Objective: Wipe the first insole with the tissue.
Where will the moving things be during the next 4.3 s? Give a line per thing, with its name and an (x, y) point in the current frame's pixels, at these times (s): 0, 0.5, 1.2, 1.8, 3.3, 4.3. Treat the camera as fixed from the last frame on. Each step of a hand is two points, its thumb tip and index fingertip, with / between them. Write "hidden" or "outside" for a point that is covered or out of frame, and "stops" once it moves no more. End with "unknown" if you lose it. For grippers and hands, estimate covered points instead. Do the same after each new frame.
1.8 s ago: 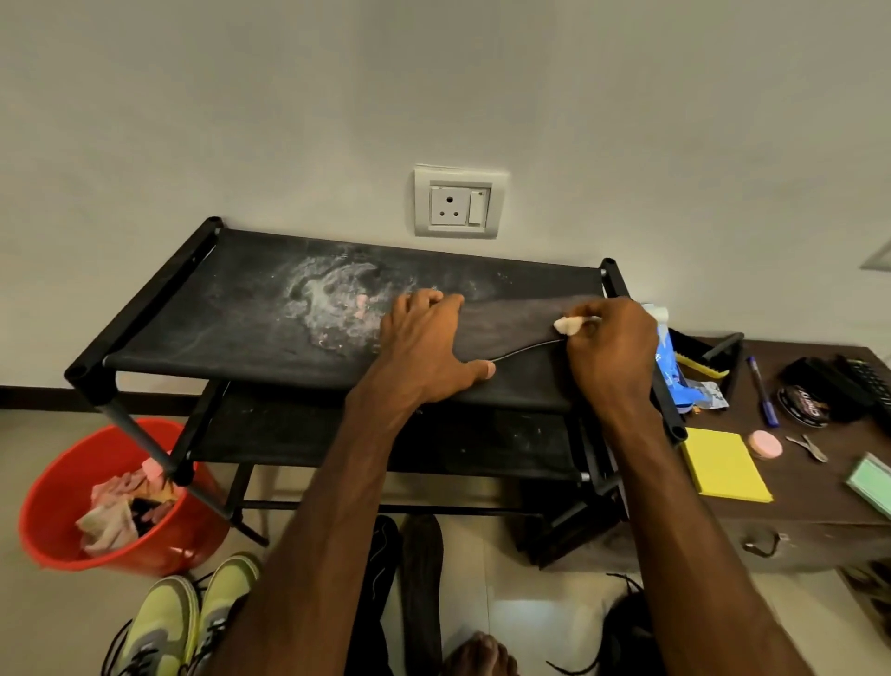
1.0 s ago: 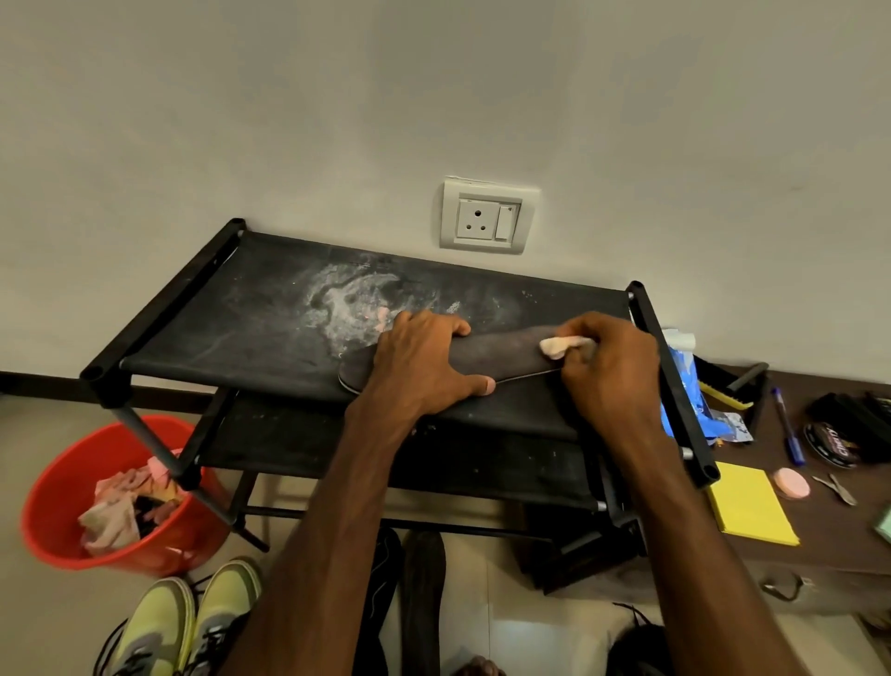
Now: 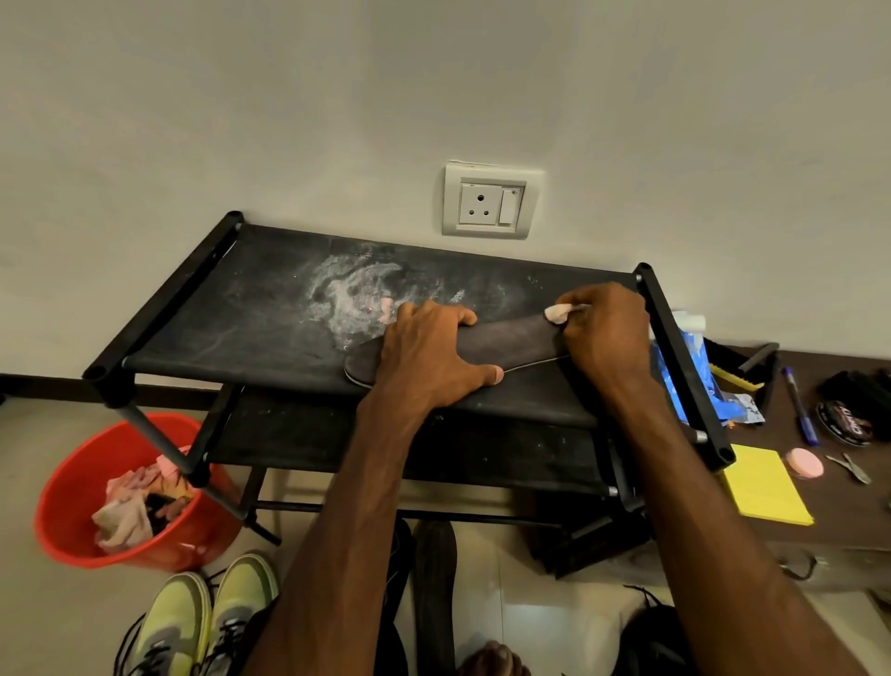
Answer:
crumpled white tissue: (561, 312) (533, 337) (552, 354) (577, 414) (580, 414) (703, 551)
plain dark insole: (473, 348) (466, 351) (468, 347) (476, 360) (475, 348) (514, 437)
left hand: (500, 368)/(472, 314) (499, 369)/(471, 312) (506, 368)/(485, 306) (605, 387)/(591, 367) (458, 360)/(397, 342) (361, 310)/(340, 263)
right hand: (572, 321)/(556, 307) (536, 338)/(524, 326) (552, 352)/(540, 344) (595, 409)/(579, 413) (590, 412)/(577, 382) (645, 514)/(649, 455)

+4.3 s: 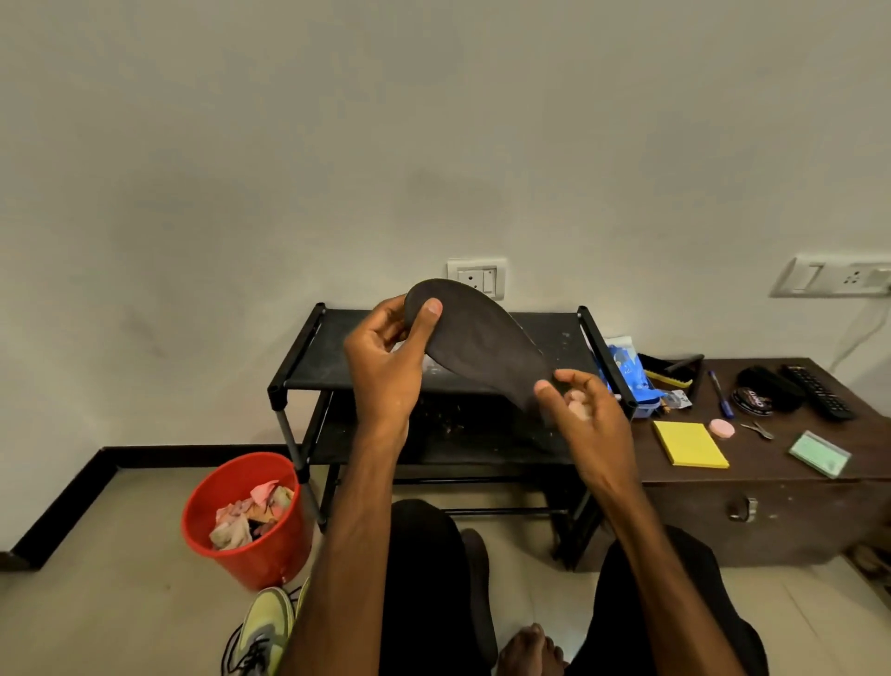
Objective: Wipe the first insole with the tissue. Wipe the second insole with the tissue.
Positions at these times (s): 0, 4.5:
crumpled white tissue: (576, 406) (585, 534)
plain dark insole: (483, 346) (524, 593)
dark insole with pale streaks: (479, 592) (517, 532)
left hand: (434, 307)/(425, 297) (528, 534)/(515, 529)
right hand: (545, 387)/(555, 376) (565, 534)/(556, 527)

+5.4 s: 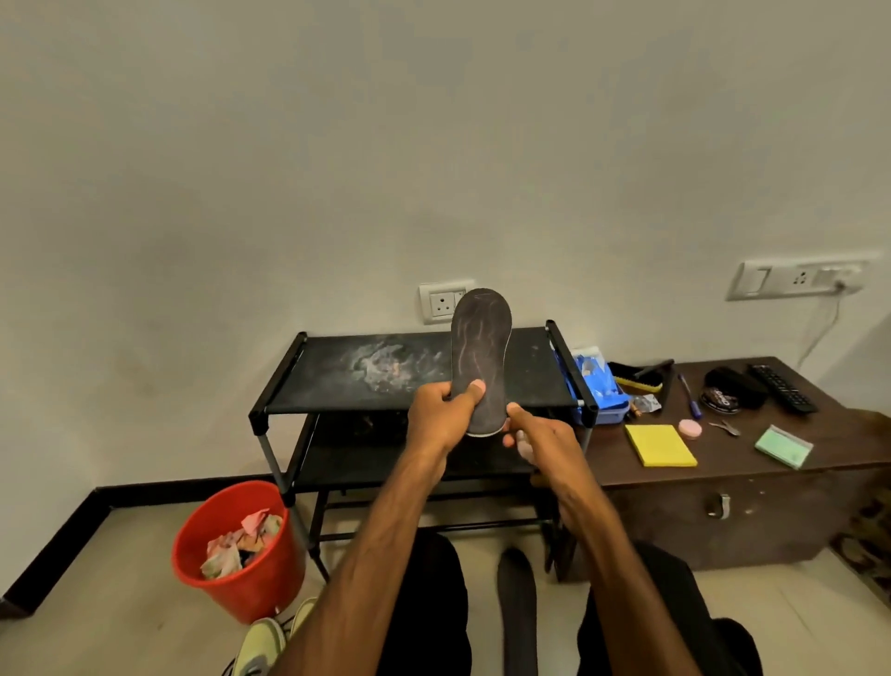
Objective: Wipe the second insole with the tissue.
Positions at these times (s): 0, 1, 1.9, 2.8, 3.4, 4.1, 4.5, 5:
crumpled white tissue: (525, 446) hidden (435, 363) (428, 383) (430, 384) (433, 378) (435, 371) (434, 379)
dark insole with pale streaks: (480, 361) (468, 379) (467, 363) (476, 363) (475, 366) (476, 363) stops
left hand: (480, 381)/(482, 397) (437, 361)/(405, 353) (451, 393)/(422, 369) (439, 393)/(426, 372) (432, 401)/(426, 371) (446, 395)/(424, 370) stops
right hand: (512, 405)/(501, 438) (523, 337)/(521, 338) (435, 363)/(428, 358) (424, 387)/(408, 380) (424, 390)/(405, 389) (430, 381)/(415, 380) (427, 370)/(417, 369) (428, 381)/(417, 380)

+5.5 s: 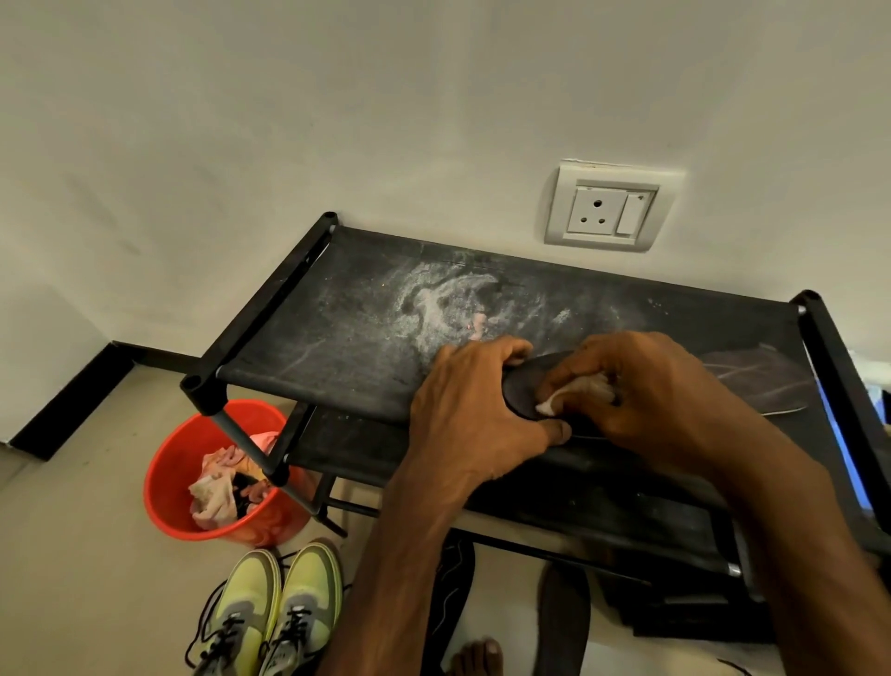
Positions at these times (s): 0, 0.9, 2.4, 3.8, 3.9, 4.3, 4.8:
crumpled white tissue: (574, 394) (553, 370) (582, 352) (595, 395) (607, 410) (602, 388) (609, 411)
dark insole with pale streaks: (692, 379) (677, 387) (684, 390) (674, 392) (674, 391) (667, 394) (664, 393)
left hand: (575, 430)/(534, 341) (570, 428)/(538, 358) (555, 419)/(532, 341) stops
right hand: (554, 404)/(535, 397) (538, 367)/(515, 349) (560, 350)/(548, 339) (565, 388)/(559, 386) (575, 406)/(572, 406) (572, 384)/(571, 380) (581, 421)/(571, 411)

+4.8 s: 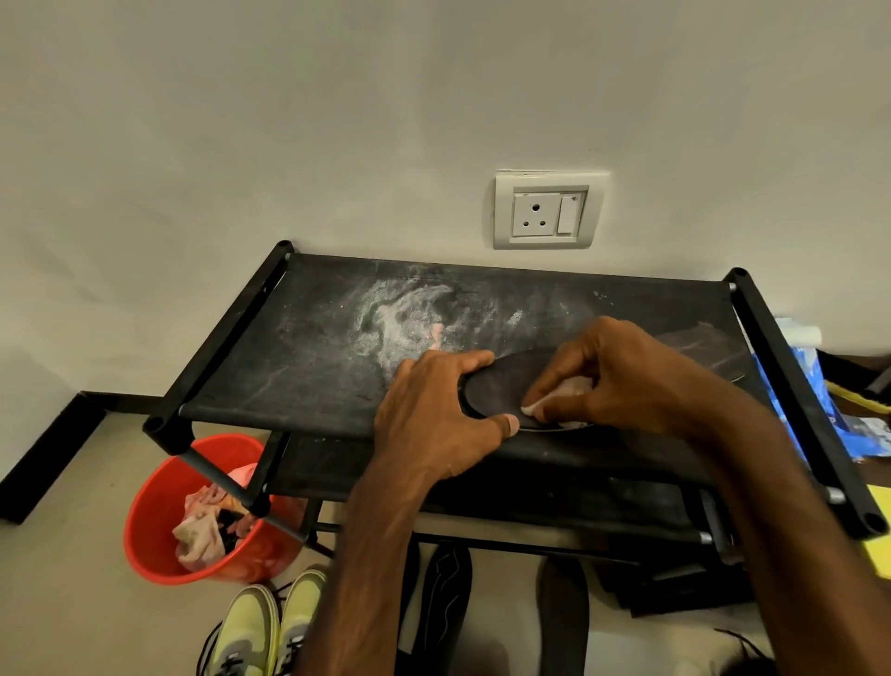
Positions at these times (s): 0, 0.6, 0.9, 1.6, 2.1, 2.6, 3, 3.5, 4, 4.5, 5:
crumpled white tissue: (560, 400) (554, 352) (582, 404) (564, 352) (580, 391) (565, 364) (576, 381) (586, 396) (603, 412) (605, 409) (602, 396)
left hand: (517, 418)/(491, 344) (518, 416)/(491, 344) (519, 415)/(492, 342) (517, 415)/(491, 344) (518, 415)/(492, 343) (517, 414)/(491, 343) (519, 412)/(495, 340) (573, 415)/(545, 320) (576, 421)/(537, 328) (578, 418)/(549, 332) (577, 415)/(551, 324)
right hand: (536, 413)/(525, 405) (529, 346)/(528, 339) (552, 415)/(543, 410) (542, 352)/(536, 344) (544, 402)/(545, 392) (537, 363)/(543, 359) (549, 373)/(549, 371) (562, 388)/(555, 382) (573, 406)/(580, 403) (575, 402)/(581, 401) (574, 381)/(577, 382)

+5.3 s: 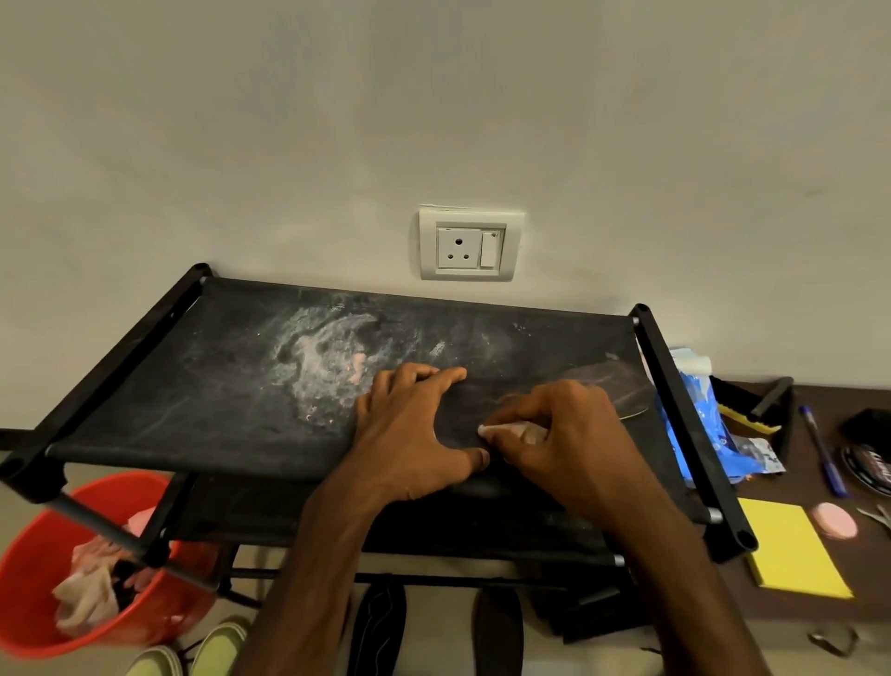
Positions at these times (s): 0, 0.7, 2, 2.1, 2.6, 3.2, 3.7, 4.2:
crumpled white tissue: (514, 432) (522, 428) (515, 397) (516, 402) (522, 412) (534, 454) (504, 411) (510, 449)
left hand: (494, 448)/(469, 356) (491, 451)/(469, 358) (491, 450)/(471, 361) (492, 449)/(470, 361) (492, 448)/(472, 361) (493, 450)/(473, 361) (490, 451)/(472, 361) (475, 454)/(469, 360)
right hand: (485, 426)/(481, 422) (496, 424)/(491, 419) (490, 387)/(491, 378) (491, 396)/(490, 389) (494, 404)/(494, 397) (505, 444)/(505, 443) (485, 412)/(473, 406) (486, 450)/(471, 444)

